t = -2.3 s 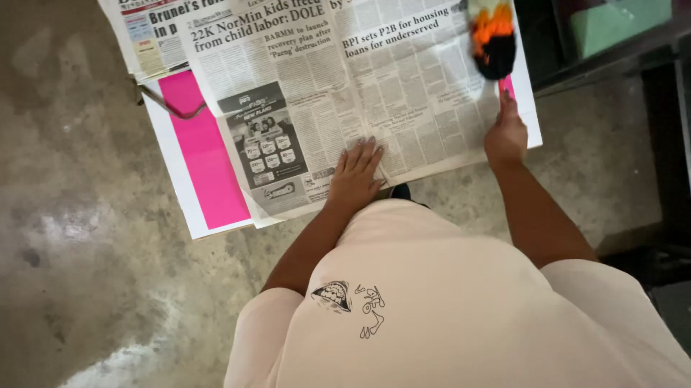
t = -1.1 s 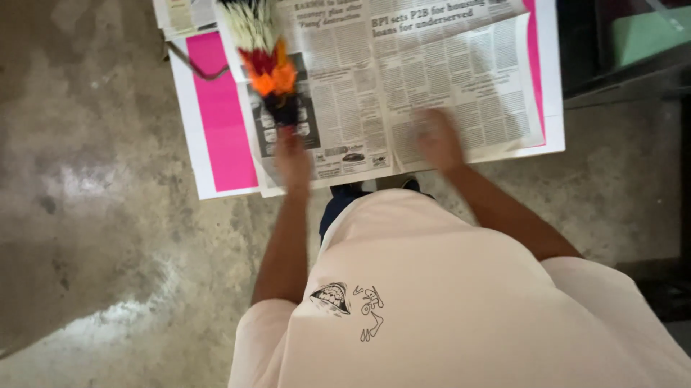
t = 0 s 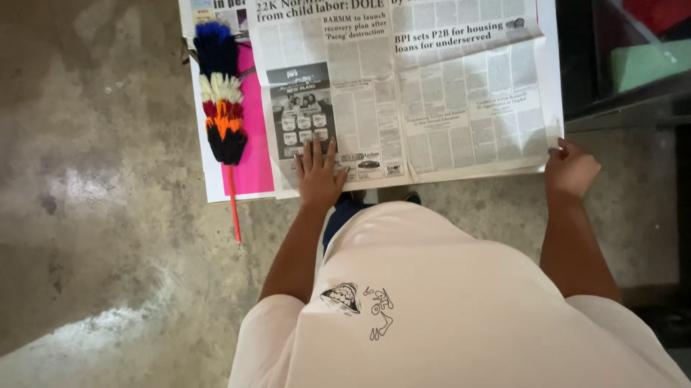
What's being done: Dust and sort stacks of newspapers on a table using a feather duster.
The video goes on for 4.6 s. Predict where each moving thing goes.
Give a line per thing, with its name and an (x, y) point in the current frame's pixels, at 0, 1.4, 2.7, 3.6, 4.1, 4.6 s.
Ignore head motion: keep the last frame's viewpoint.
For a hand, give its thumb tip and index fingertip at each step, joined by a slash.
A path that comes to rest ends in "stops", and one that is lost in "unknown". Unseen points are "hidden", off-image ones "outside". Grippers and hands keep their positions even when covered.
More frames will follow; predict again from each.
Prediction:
multicolored feather duster: (225, 121) (225, 121) (353, 158) (261, 127) (320, 72) (257, 66)
left hand: (345, 169)/(331, 141) (276, 139)/(272, 143) (319, 225)/(317, 218) (258, 212)/(245, 200) (285, 150)/(281, 135) (269, 153)/(269, 144)
right hand: (557, 154)/(561, 144) (397, 146)/(396, 120) (394, 168)/(391, 133) (396, 172)/(388, 139) (398, 175)/(390, 143) (396, 172)/(390, 146)

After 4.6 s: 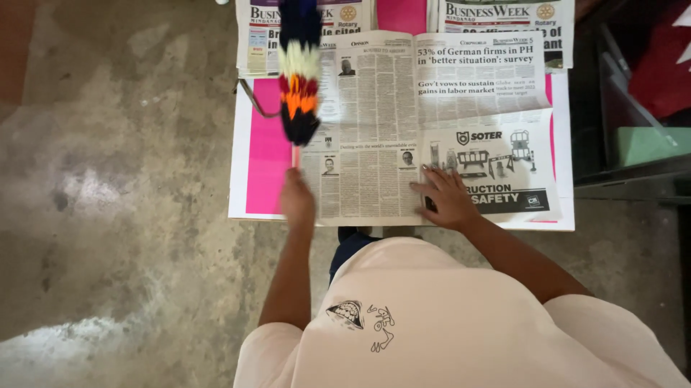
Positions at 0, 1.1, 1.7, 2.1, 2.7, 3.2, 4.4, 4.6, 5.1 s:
multicolored feather duster: (299, 102) (462, 205) (372, 116) (266, 130) (270, 136) (264, 142) (264, 142) (264, 142) (259, 137)
left hand: (298, 180)/(298, 172) (412, 220)/(422, 195) (412, 170)/(417, 163) (272, 185)/(268, 182) (279, 193)/(268, 181) (389, 210)/(391, 189) (296, 173)/(290, 175) (293, 172)/(290, 175) (265, 197)/(262, 200)
right hand: (414, 211)/(411, 186) (447, 209)/(450, 205) (422, 199)/(417, 175) (538, 203)/(561, 206) (557, 210)/(568, 202) (564, 205)/(568, 203) (410, 199)/(407, 172) (411, 194)/(410, 169) (408, 193)/(410, 165)

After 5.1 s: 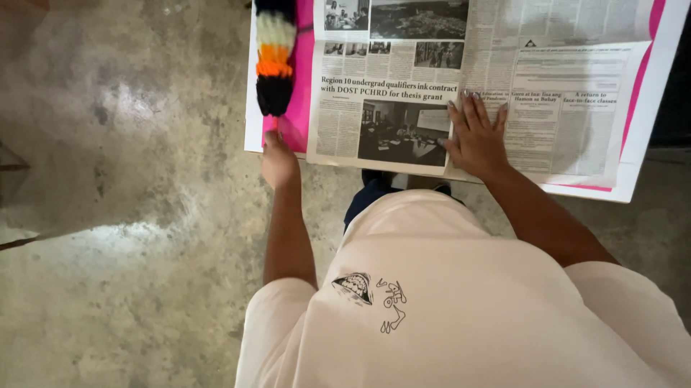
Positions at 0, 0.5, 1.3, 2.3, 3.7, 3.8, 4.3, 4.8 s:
multicolored feather duster: (274, 65) (353, 130) (326, 58) (297, 19) (627, 126) (630, 91) (338, 34) (272, 57)
left hand: (281, 136)/(278, 139) (323, 198)/(319, 186) (305, 145)/(303, 133) (311, 110)/(305, 102) (447, 173)/(453, 131) (459, 175)/(461, 130) (345, 126)/(345, 113) (267, 134)/(263, 124)
right hand: (442, 139)/(448, 105) (434, 158)/(439, 124) (438, 158)/(441, 124) (435, 158)/(441, 131) (587, 228)/(596, 210) (585, 204)/(588, 186) (535, 142)/(554, 123) (600, 167)/(612, 172)

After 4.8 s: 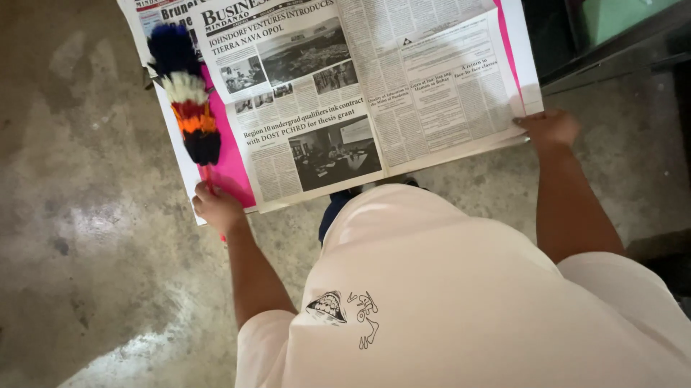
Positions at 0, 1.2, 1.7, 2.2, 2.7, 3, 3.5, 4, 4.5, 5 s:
multicolored feather duster: (197, 122) (194, 128) (194, 128) (202, 125) (343, 133) (336, 139) (326, 135) (298, 54) (293, 44) (202, 84)
newspaper with 'CDO to recover soon' headline: (362, 86) (291, 102) (298, 84) (334, 66) (327, 67) stops
left hand: (215, 191)/(207, 184) (244, 172)/(241, 172) (260, 161)/(258, 159) (234, 179)/(212, 186) (305, 198)/(303, 183) (303, 209)/(303, 186) (301, 208)/(302, 186) (288, 142)/(287, 127) (290, 128)/(287, 106) (245, 165)/(231, 150)
right hand: (517, 124)/(528, 126) (358, 148)/(346, 120) (375, 99)/(381, 94) (416, 88)/(421, 64) (422, 139)/(415, 125) (420, 140)/(412, 121) (418, 138)/(411, 117) (422, 136)/(416, 117) (426, 139)/(418, 119) (427, 142)/(421, 123)

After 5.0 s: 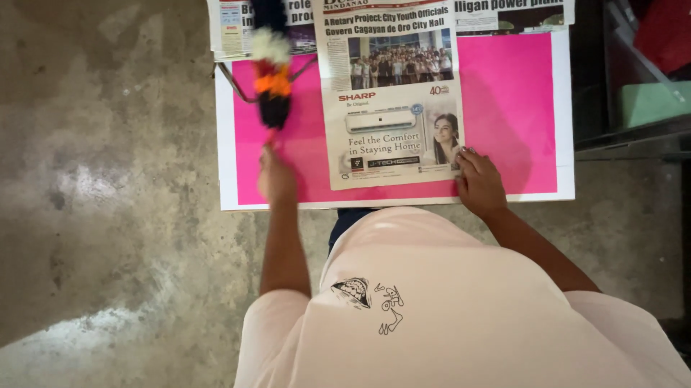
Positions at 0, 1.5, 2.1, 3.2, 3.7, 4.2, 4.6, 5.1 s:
multicolored feather duster: (272, 83) (253, 131) (253, 131) (253, 131) (253, 131) (253, 131) (253, 131) (207, 132)
newspaper with 'CDO to recover soon' headline: (393, 88) (409, 67) (416, 71) (411, 89) (398, 25) outside outside outside
left hand: (282, 166)/(272, 148) (378, 103)/(408, 76) (391, 129)/(395, 105) (400, 164)/(406, 120) (375, 102)/(373, 95) (322, 127)/(313, 106) (252, 174)/(239, 164) (240, 209)/(226, 205)
right hand: (459, 176)/(457, 158) (457, 142)/(457, 132) (469, 156)/(465, 150) (452, 147)/(454, 151) (443, 124)/(442, 120) (529, 23)/(541, 23) (502, 14)/(550, 2) (291, 54)/(274, 29)

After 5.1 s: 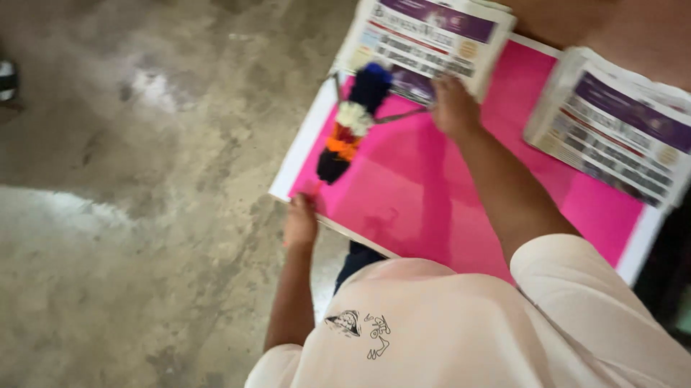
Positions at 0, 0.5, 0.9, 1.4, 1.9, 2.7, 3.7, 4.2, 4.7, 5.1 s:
multicolored feather duster: (342, 145) (314, 163) (314, 145) (420, 168) (535, 231) (506, 248) (518, 253) (610, 284) (629, 316) (483, 258)
newspaper with 'Brunei's role cited' headline: (426, 45) (434, 46) (445, 135) (468, 217) (462, 211) (462, 211) (462, 211) (473, 212) (477, 224) (457, 228)
left hand: (308, 207)/(298, 197) (303, 230)/(301, 223) (297, 208)/(296, 200) (369, 214)/(372, 203) (404, 250)/(410, 232) (386, 260)/(391, 233) (388, 246)/(396, 228) (405, 210)/(410, 211) (433, 152)/(443, 138) (408, 192)/(410, 161)
right hand: (437, 110)/(437, 82) (450, 100)/(450, 98) (462, 180)/(465, 174) (459, 281)/(464, 268) (472, 271)/(471, 261) (489, 326)/(497, 305) (511, 331)/(517, 306) (551, 345)/(567, 339) (547, 360)/(565, 355) (471, 330)/(478, 308)

